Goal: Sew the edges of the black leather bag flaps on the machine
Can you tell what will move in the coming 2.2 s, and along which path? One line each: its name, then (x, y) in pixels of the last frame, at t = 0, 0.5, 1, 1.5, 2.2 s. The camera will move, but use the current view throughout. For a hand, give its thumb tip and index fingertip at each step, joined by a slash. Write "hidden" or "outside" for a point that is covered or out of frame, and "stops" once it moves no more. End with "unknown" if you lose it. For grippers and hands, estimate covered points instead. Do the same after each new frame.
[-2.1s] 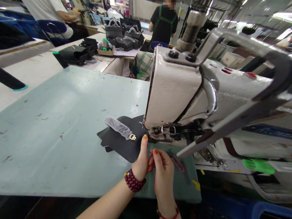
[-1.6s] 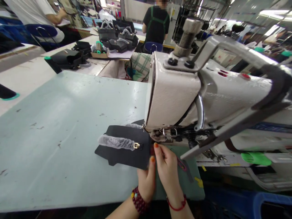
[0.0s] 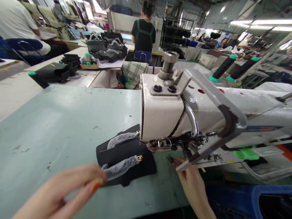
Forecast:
black leather flap with wrapped handle: (129, 167) (129, 167) (129, 167) (129, 167) (118, 164)
black leather flap with wrapped handle: (120, 141) (99, 120) (71, 132) hidden hidden
pink-handled thread snips: (173, 162) (170, 169) (134, 157) (180, 160) (184, 165)
left hand: (104, 165)/(112, 162) (96, 131)/(95, 133) (72, 144)/(74, 143) (124, 134)/(129, 136) (137, 162)/(140, 146)
right hand: (175, 164)/(174, 161) (172, 171)/(169, 165) (139, 158)/(139, 163) (180, 161)/(178, 158) (150, 159)/(150, 174)

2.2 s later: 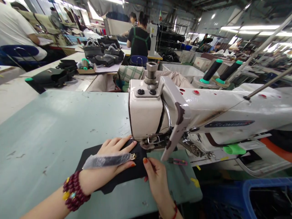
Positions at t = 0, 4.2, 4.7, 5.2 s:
black leather flap with wrapped handle: (114, 164) (114, 156) (114, 150) (114, 148)
left hand: (133, 162)/(136, 146) (137, 152)/(137, 166) (138, 143)/(136, 159) (139, 142)/(138, 154)
right hand: (145, 158)/(146, 173) (144, 151)/(144, 162) (144, 148)/(142, 162) (135, 168)/(135, 178)

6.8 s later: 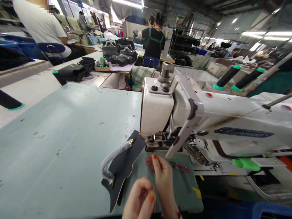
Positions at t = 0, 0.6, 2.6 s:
black leather flap with wrapped handle: (123, 167) (126, 174) (137, 181)
right hand: (154, 154)/(148, 157) (143, 146)/(138, 155) (147, 170)/(150, 188)

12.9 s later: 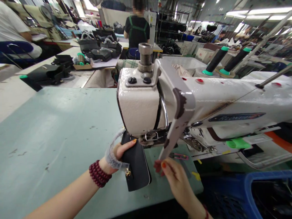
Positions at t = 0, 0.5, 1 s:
black leather flap with wrapped handle: (136, 162) (134, 154) (133, 155)
left hand: (136, 142)/(141, 142) (138, 143)/(141, 135) (138, 142)/(140, 140)
right hand: (166, 157)/(160, 162) (141, 153)/(144, 166) (141, 152)/(144, 165)

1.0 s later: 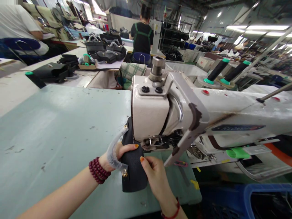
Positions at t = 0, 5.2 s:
right hand: (141, 157)/(143, 170) (152, 150)/(151, 155)

